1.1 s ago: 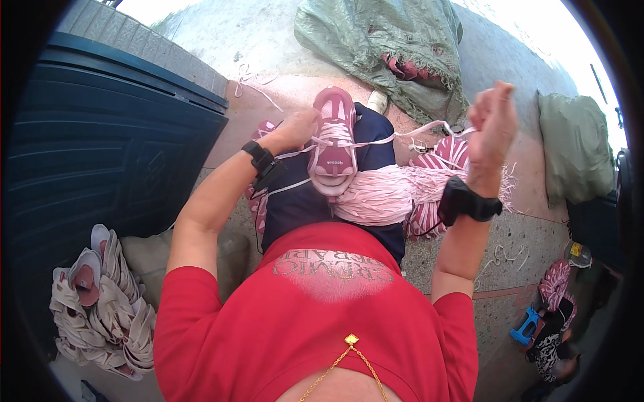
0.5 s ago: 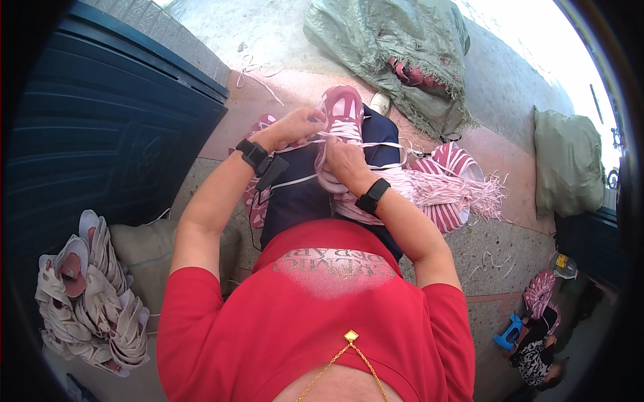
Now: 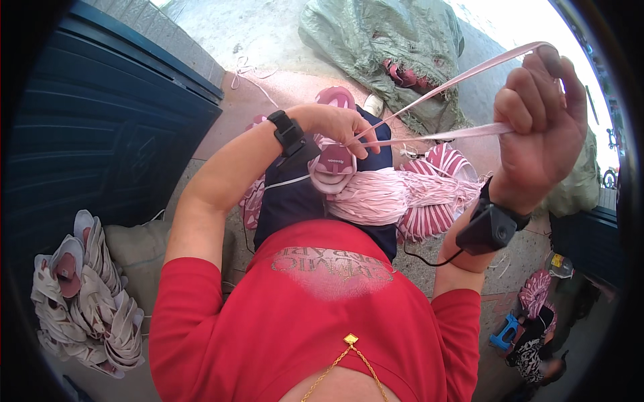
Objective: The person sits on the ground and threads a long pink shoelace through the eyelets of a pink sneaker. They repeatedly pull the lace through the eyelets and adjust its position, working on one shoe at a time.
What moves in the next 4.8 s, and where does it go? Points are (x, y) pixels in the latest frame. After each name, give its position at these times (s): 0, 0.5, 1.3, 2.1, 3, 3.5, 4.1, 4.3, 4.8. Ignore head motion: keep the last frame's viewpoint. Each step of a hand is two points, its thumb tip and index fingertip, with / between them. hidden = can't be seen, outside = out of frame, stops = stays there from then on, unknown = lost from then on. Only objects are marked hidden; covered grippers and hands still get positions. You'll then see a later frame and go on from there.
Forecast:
long pink shoelace: (387, 131) (333, 136) (333, 135) (331, 136) (334, 136) (387, 146) (334, 132) (334, 133) (380, 131)
left hand: (365, 152)/(371, 147) (220, 72)/(222, 76) (307, 146)/(302, 149) (319, 157)/(310, 155) (361, 111)/(358, 109) (353, 122)/(355, 116) (312, 134)/(315, 123) (311, 134)/(313, 125) (362, 151)/(367, 146)
right hand: (569, 70)/(570, 99) (418, 130)/(414, 127) (357, 153)/(356, 151) (345, 159)/(356, 155) (353, 157)/(351, 152) (514, 136)/(508, 119) (322, 153)/(326, 152) (322, 159)/(326, 159) (495, 107)/(488, 134)

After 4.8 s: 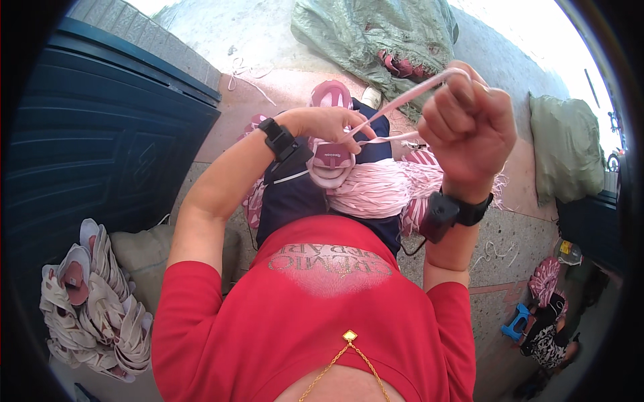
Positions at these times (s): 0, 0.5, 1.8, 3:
pink sneaker: (331, 144) (329, 134) (328, 133) (335, 129)
long pink shoelace: (374, 121) (330, 133) (329, 130) (342, 131)
left hand: (356, 142)/(362, 137) (241, 73)/(250, 78) (311, 150)/(307, 147) (169, 149)/(172, 149)
right hand: (484, 81)/(479, 111) (429, 111)/(424, 114) (350, 154)/(356, 151) (396, 121)/(401, 111)

